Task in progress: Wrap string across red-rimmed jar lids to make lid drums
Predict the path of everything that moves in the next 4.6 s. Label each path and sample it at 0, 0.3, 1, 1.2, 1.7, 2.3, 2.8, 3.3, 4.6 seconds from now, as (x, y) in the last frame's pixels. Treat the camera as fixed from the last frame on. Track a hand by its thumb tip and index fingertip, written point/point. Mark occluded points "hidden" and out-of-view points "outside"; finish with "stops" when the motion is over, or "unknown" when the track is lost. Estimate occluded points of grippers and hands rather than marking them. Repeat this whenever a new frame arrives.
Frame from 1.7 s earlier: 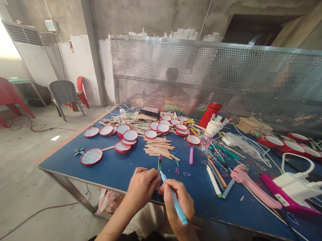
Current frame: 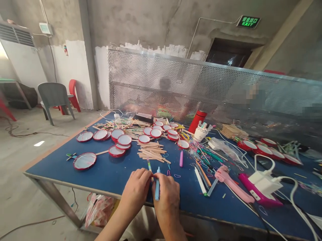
light blue marker: (157, 184) (164, 181) (185, 166) stops
pink hot glue gun: (227, 180) (227, 180) (227, 180) (227, 180) (223, 172) (243, 169) (179, 188) (160, 181) hidden
left hand: (147, 175)/(153, 180) (146, 179)/(154, 180) (153, 184)/(155, 190) (154, 185)/(155, 191) (154, 184)/(155, 188) (160, 200)/(158, 191) (158, 208)/(157, 191) (157, 201)/(158, 192) (165, 209)/(157, 200)
right hand: (157, 179)/(153, 176) (161, 179)/(158, 173) (195, 163)/(186, 157) (199, 160)/(194, 157) (223, 169)/(225, 165) (239, 171)/(247, 161) (189, 185)/(187, 174) (171, 182)/(172, 171) unknown

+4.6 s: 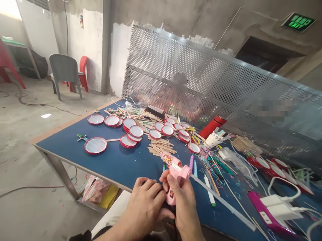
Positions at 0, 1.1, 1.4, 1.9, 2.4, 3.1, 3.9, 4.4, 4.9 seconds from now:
pink hot glue gun: hidden (193, 197) (190, 192) (187, 190) (187, 190) (188, 191) (190, 195) (191, 199) (193, 204)
left hand: (178, 213)/(166, 199) (165, 206)/(166, 191) (166, 206)/(166, 191) stops

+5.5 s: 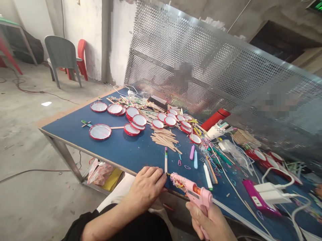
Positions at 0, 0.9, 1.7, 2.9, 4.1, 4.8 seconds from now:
pink hot glue gun: (195, 192) (190, 177) hidden hidden (190, 180) (190, 180)
right hand: (185, 196)/(181, 193) (180, 180)/(178, 179) unknown

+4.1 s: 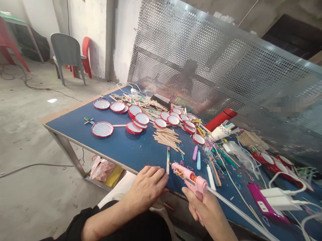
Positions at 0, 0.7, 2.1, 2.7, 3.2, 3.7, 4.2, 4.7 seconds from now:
pink hot glue gun: (193, 181) (193, 181) (194, 189) (192, 180) (192, 178) (193, 177) (194, 187) hidden
right hand: (184, 184)/(184, 192) (183, 184)/(182, 190) (184, 192)/(185, 196) (184, 182)/(189, 196) (183, 180)/(185, 189) (183, 181)/(187, 195) (184, 189)/(185, 195) unknown

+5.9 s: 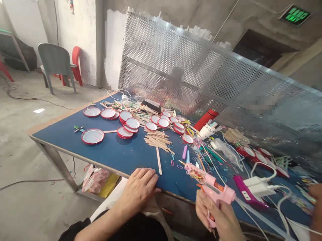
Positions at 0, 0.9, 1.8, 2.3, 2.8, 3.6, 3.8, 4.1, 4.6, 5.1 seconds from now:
craft stick with colored stripes: (159, 161) (159, 161) (159, 161) (159, 161) (159, 161) (158, 132) (161, 142) (166, 150) (161, 156) (154, 155)
pink hot glue gun: (211, 187) (220, 173) (227, 175) stops
left hand: (160, 188)/(158, 177) (158, 178)/(158, 177) (157, 179)/(157, 179) (156, 178)/(155, 179) (156, 178)/(156, 179) (151, 178)/(152, 184) (149, 172)/(150, 180) (153, 160)/(152, 164) (151, 153)/(147, 158) (151, 164)/(150, 168)
right hand: (199, 189)/(206, 210) (217, 169)/(215, 170) (158, 155)/(157, 152) unknown

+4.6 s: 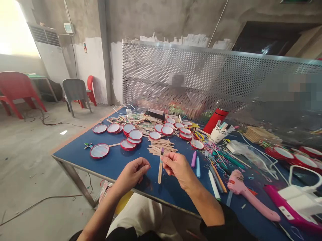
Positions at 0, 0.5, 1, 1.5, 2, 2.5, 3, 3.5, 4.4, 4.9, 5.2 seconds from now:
left hand: (151, 164)/(149, 169) (153, 176)/(153, 180) (156, 185)/(156, 189) (152, 182)/(152, 187) (154, 181)/(155, 184) (161, 195)/(162, 187) (160, 195)/(158, 186) (154, 181)/(153, 188) (147, 156)/(141, 168) (145, 158)/(140, 174) (147, 161)/(141, 176)
right hand: (159, 154)/(163, 162) (156, 156)/(160, 163) (159, 161)/(163, 168) (209, 160)/(210, 171) (235, 172)/(232, 181) (215, 180)/(214, 184) (208, 183)/(209, 187) (208, 185)/(208, 187) (207, 181)/(205, 186) (193, 163)/(193, 171) (175, 147)/(175, 151)

